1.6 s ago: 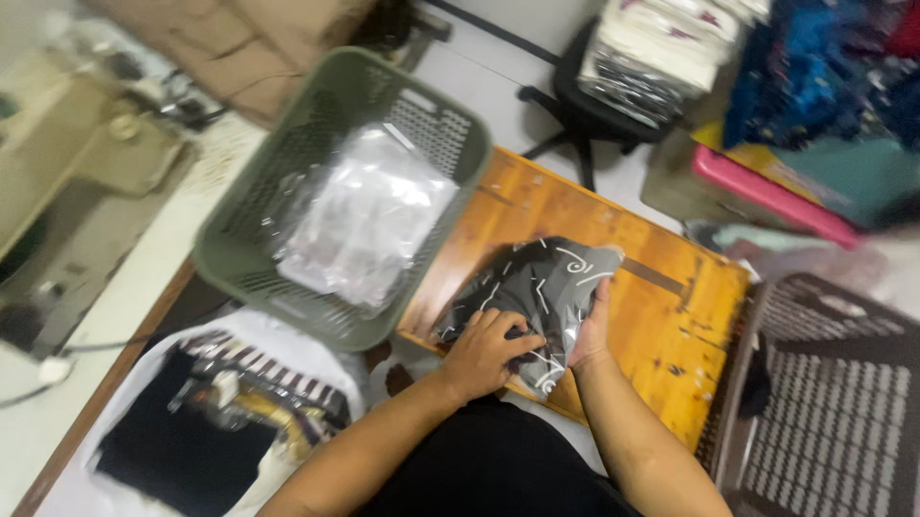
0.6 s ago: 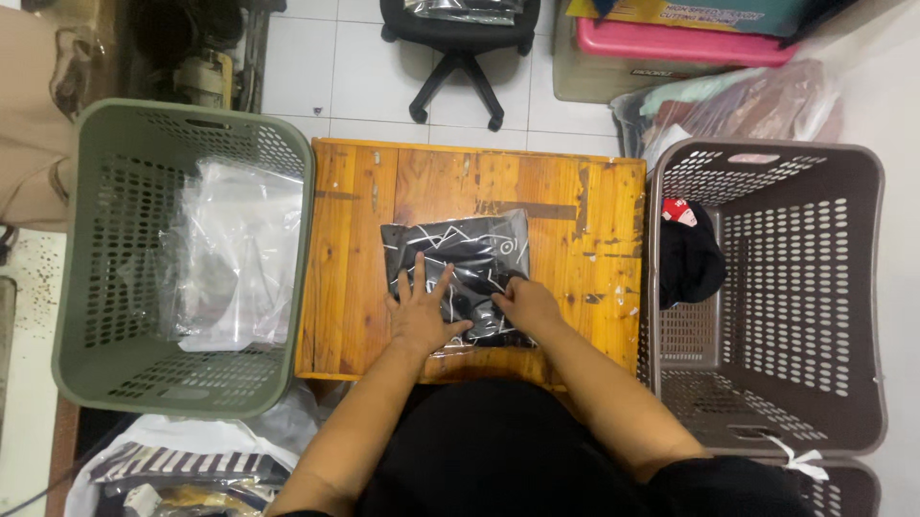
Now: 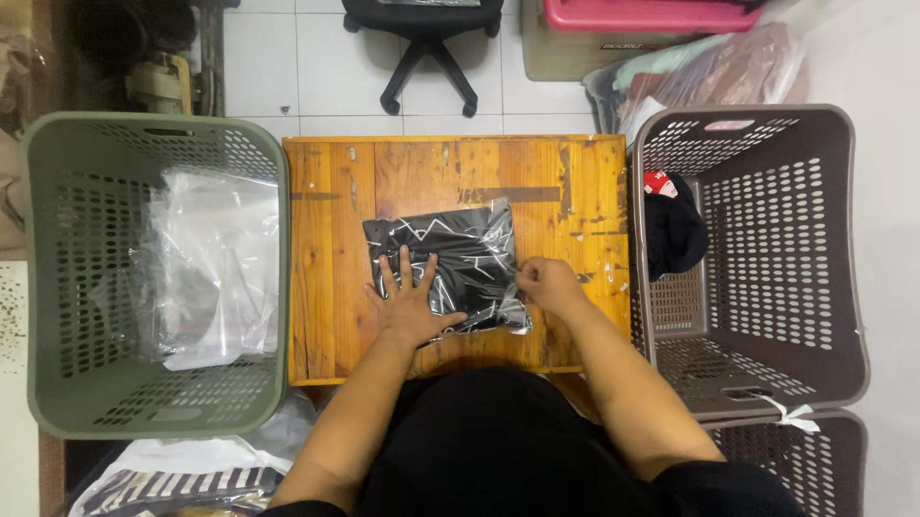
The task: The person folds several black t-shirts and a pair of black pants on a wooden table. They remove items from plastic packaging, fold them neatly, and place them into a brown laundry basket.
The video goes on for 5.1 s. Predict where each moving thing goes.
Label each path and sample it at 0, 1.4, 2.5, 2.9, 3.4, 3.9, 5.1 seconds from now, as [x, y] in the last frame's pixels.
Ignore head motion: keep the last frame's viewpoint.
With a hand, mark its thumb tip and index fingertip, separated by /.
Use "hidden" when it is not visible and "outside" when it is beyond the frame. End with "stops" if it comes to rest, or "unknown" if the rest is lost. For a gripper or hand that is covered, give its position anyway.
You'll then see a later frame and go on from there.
black shirt with white line pattern: [443, 270] [444, 272] [451, 268] [466, 262] [466, 267] [467, 268] [397, 254]
clear plastic bag: [447, 271] [452, 275] [346, 284] outside [140, 256] [168, 282] [197, 282]
left hand: [466, 319]/[434, 258] [377, 281]/[375, 284] [250, 294]/[250, 287] outside [218, 343]/[228, 335] [230, 326]/[224, 314] [486, 321]/[489, 269]
right hand: [514, 286]/[523, 286] [530, 268]/[524, 259] [511, 253]/[518, 248] [523, 256]/[529, 252] [527, 265]/[534, 262] [533, 272]/[540, 264] [485, 220]/[470, 211]

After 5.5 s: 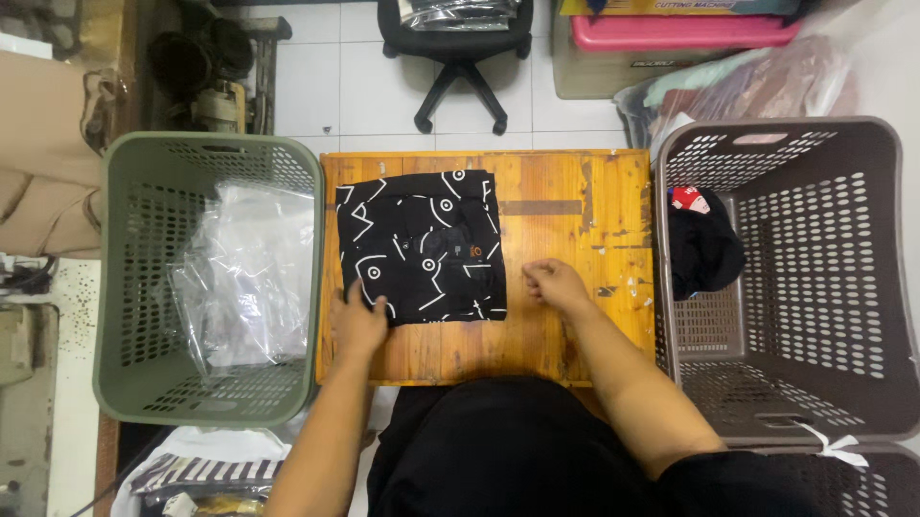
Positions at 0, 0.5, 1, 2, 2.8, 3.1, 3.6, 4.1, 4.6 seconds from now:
black shirt with white line pattern: [420, 247] [454, 257] [499, 261] [495, 253] [495, 266] [495, 265] [497, 269] [503, 255] [506, 237]
left hand: [382, 299]/[360, 281] [439, 330]/[430, 327] [419, 276]/[405, 269] [430, 324]/[426, 325] [431, 285]/[425, 287] [439, 284]/[427, 272] [449, 240]/[447, 229] [496, 214]/[507, 207] [489, 264]/[481, 180]
right hand: [524, 269]/[528, 269] [543, 243]/[545, 238] [552, 279]/[581, 278] [571, 300]/[576, 291] [567, 276]/[574, 281] [569, 279]/[581, 269] [551, 241]/[556, 239] [524, 232]/[541, 207] [550, 223]/[549, 218]

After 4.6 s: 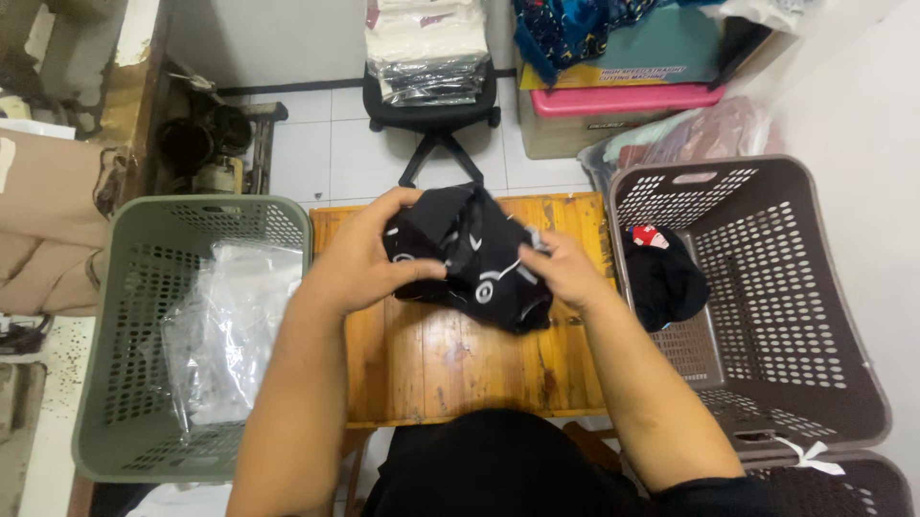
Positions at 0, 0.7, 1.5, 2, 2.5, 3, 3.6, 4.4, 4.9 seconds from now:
black shirt with white line pattern: [467, 258] [528, 174] [407, 296] [410, 289] [420, 279] [399, 269] [428, 256] [381, 253] [414, 251]
left hand: [446, 271]/[436, 202] [408, 218]/[411, 212] [287, 287]/[290, 296] [279, 305]/[273, 315] [310, 308]/[309, 317] [302, 303]/[265, 259] [404, 357]/[402, 340] [185, 251]/[184, 234] [249, 256]/[262, 245]
right hand: [510, 251]/[510, 247] [725, 99]/[711, 87] [477, 322]/[495, 312] [525, 254]/[537, 252] [543, 272]/[563, 249] [542, 269]/[574, 236] [539, 280]/[544, 273] [566, 217]/[563, 211] [434, 297]/[432, 260]

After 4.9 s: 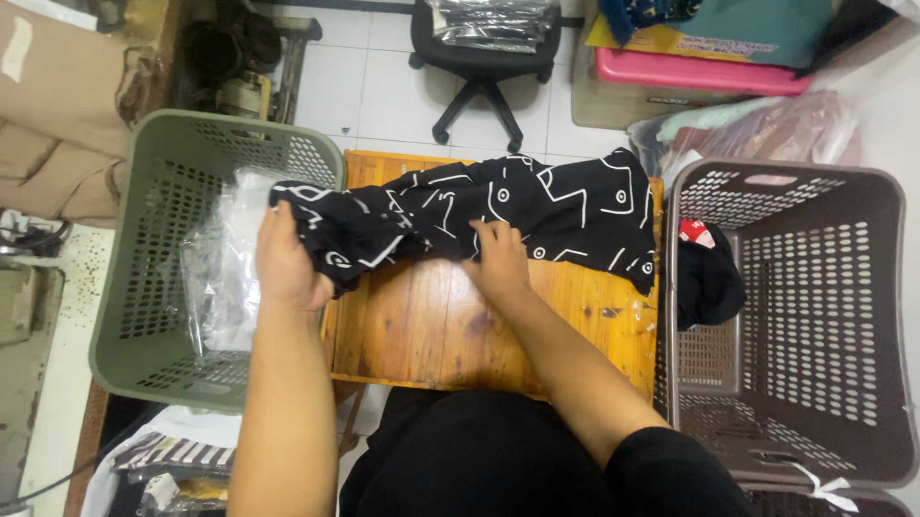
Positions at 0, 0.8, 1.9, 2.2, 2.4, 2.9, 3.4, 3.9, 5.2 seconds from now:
black shirt with white line pattern: [460, 215] [411, 206] [474, 245] [471, 242] [464, 246] stops
left hand: [287, 199]/[302, 189] [217, 154]/[217, 154] [497, 300]/[524, 286] [452, 286]/[457, 291] [459, 287]/[470, 292] [472, 297]/[470, 291] [487, 271]/[497, 286] [500, 328]/[491, 331] [492, 287]/[457, 256]
right hand: [468, 264]/[472, 224] [574, 215]/[565, 197] [550, 309]/[548, 297] [588, 306]/[585, 302] [597, 271]/[588, 268] [580, 266]/[580, 263] [515, 298]/[518, 281] [557, 251]/[549, 267] [505, 298]/[505, 293]

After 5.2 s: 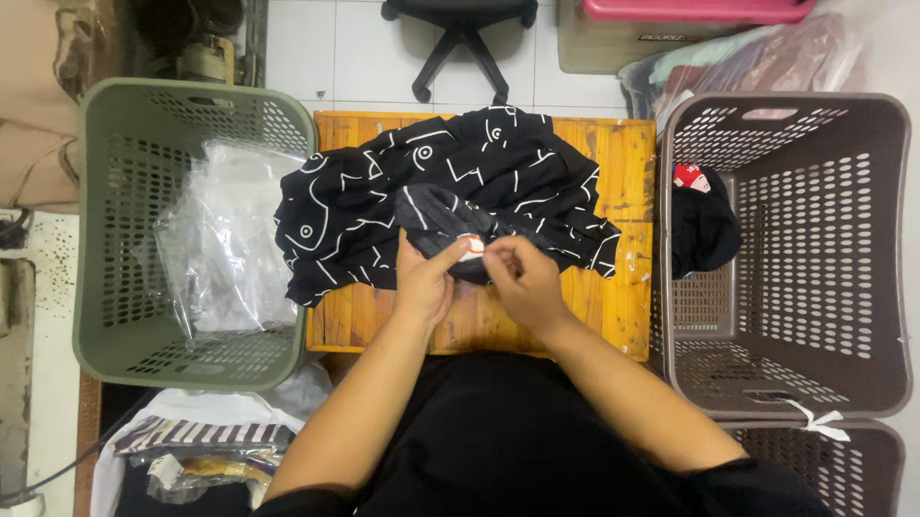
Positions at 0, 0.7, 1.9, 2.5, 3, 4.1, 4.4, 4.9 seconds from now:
black shirt with white line pattern: [438, 201] [442, 200] [411, 216] [408, 214] [414, 214] [407, 197] [400, 193] [381, 198]
left hand: [473, 245]/[435, 214] [460, 214]/[418, 207] [207, 207]/[202, 191] [222, 214]/[230, 207] [227, 248]/[220, 238] [362, 202]/[384, 205] [363, 247]/[333, 194] [262, 202]/[259, 216]
right hand: [488, 255]/[488, 250] [479, 239]/[480, 222] [599, 182]/[600, 161] [517, 265]/[539, 259] [601, 209]/[607, 214] [491, 229]/[482, 202] [466, 218]/[479, 155] [506, 151]/[505, 161]

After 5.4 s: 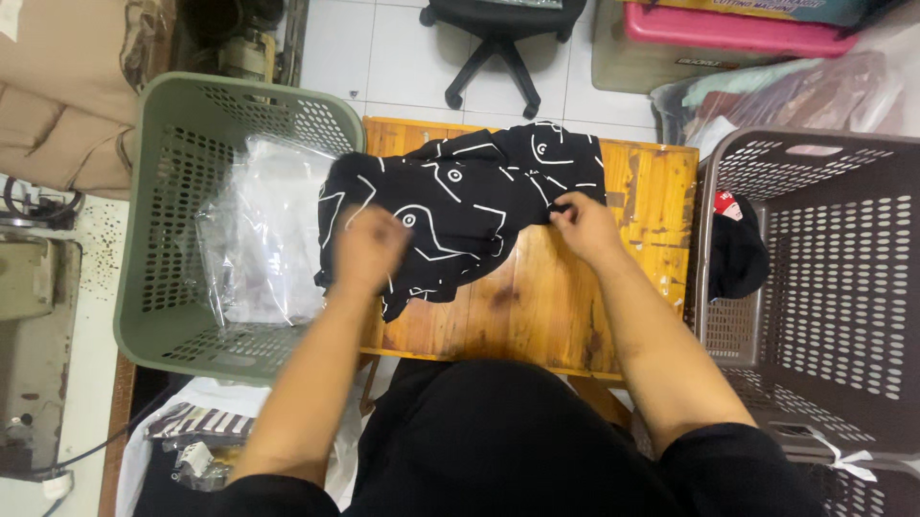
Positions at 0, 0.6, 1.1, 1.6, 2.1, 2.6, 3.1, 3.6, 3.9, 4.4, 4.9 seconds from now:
black shirt with white line pattern: [446, 208] [426, 199] [426, 193] [437, 198] [436, 208] [448, 227] [447, 225] [489, 207] [487, 215] [532, 196] [452, 209]
left hand: [404, 227]/[395, 224] [314, 167]/[325, 172] [407, 225]/[396, 233] [318, 174]/[325, 176] [220, 190]/[219, 197] [258, 250]/[244, 259] [581, 251]/[587, 238] [458, 135]/[476, 90] [542, 294]/[529, 270] [477, 226]/[491, 201] [541, 198]/[550, 194]
right hand: [555, 219]/[558, 205] [521, 159]/[521, 154] [489, 210]/[526, 184] [582, 164]/[587, 168] [728, 162]/[729, 174] [654, 226]/[652, 224] [594, 232]/[592, 227] [647, 253]/[647, 270] [624, 178]/[602, 203] [755, 77]/[730, 102] [529, 256]/[541, 179]

